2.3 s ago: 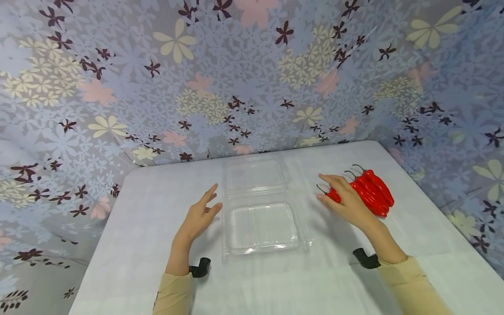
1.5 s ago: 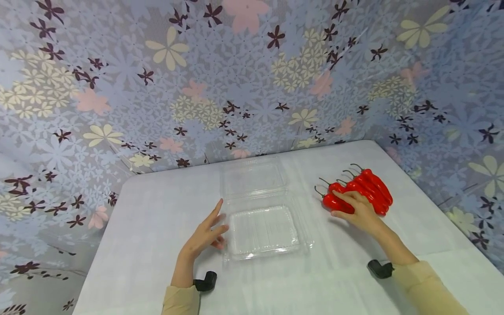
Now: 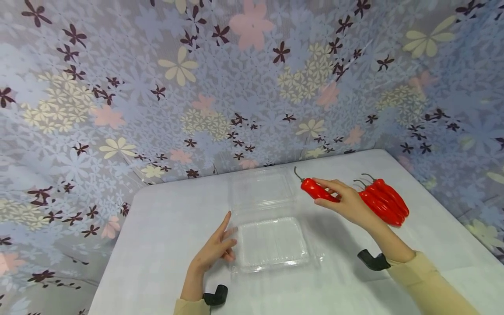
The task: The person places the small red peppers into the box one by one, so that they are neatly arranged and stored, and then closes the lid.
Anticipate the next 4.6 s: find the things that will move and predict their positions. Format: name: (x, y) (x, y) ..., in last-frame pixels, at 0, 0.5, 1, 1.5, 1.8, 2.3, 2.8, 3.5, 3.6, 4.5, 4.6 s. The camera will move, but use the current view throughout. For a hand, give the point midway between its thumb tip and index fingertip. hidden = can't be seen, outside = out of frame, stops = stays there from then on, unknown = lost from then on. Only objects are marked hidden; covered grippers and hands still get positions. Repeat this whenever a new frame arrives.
small red pepper: (320, 192) (272, 226) (266, 246) (270, 252) (271, 256) (273, 259) stops
right hand: (320, 190) (271, 225) (266, 246) (269, 252) (269, 253) (270, 255) (292, 202) (362, 194) (362, 197) (355, 206) (355, 206)

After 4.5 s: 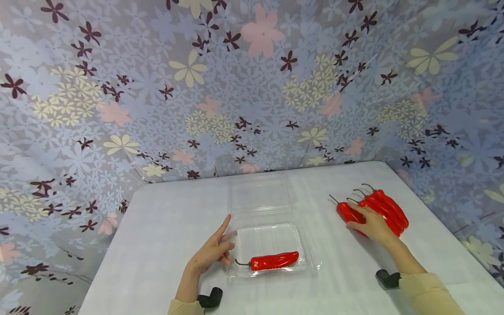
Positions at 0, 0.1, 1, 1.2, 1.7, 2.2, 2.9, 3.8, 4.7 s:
small red pepper: (354, 218) (353, 217) (342, 193) (324, 190) (276, 212) (267, 242) (267, 246) stops
right hand: (352, 214) (352, 214) (343, 188) (326, 187) (279, 211) (270, 242) (269, 242) (365, 183) (375, 212)

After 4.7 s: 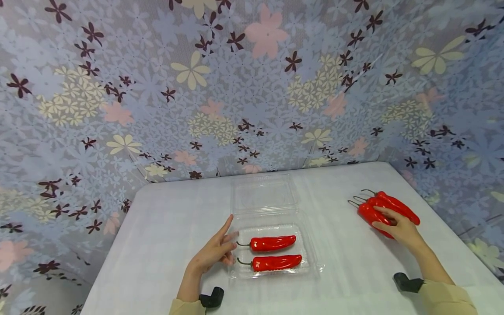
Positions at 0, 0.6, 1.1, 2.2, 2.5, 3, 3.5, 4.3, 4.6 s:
small red pepper: (377, 220) (378, 207) (360, 189) (280, 246) (279, 254) stops
right hand: (379, 214) (382, 199) (363, 184) (284, 243) (282, 250) (281, 253) (282, 241) (370, 179) (394, 185)

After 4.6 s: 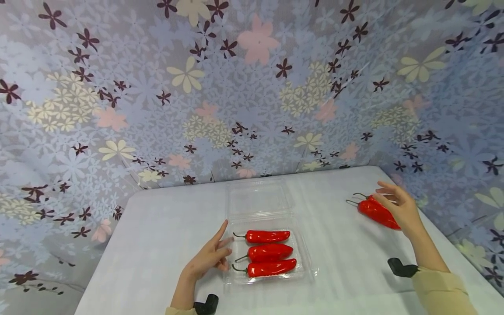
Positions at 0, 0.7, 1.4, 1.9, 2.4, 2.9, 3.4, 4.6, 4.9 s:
small red pepper: (378, 214) (378, 214) (375, 214) (375, 214) (370, 204) (360, 184) (332, 184) (268, 247) (267, 251)
right hand: (381, 189) (386, 201) (380, 207) (379, 208) (377, 198) (367, 180) (338, 178) (271, 242) (269, 248)

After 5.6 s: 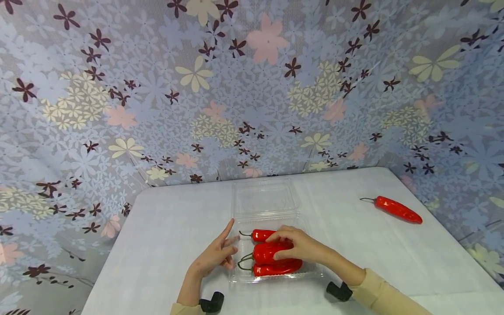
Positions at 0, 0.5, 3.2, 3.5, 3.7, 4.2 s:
small red pepper: (398, 209) (398, 209) (397, 208) (396, 195) (391, 184) (354, 167)
right hand: (276, 248) (296, 216) (406, 201) (405, 189) (400, 178) (361, 166)

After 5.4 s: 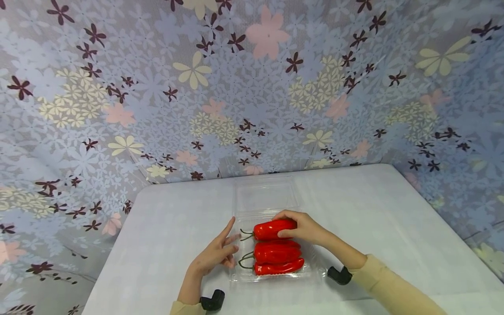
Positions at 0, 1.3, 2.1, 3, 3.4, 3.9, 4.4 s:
clear plastic hinged box: (272, 237) (272, 237) (272, 237) (272, 236) (273, 240) (274, 246) (275, 250)
left hand: (243, 232) (228, 206) (238, 214) (239, 217) (236, 223) (237, 233) (240, 258)
right hand: (281, 227) (300, 192) (310, 206) (310, 207) (312, 214) (318, 224) (323, 249)

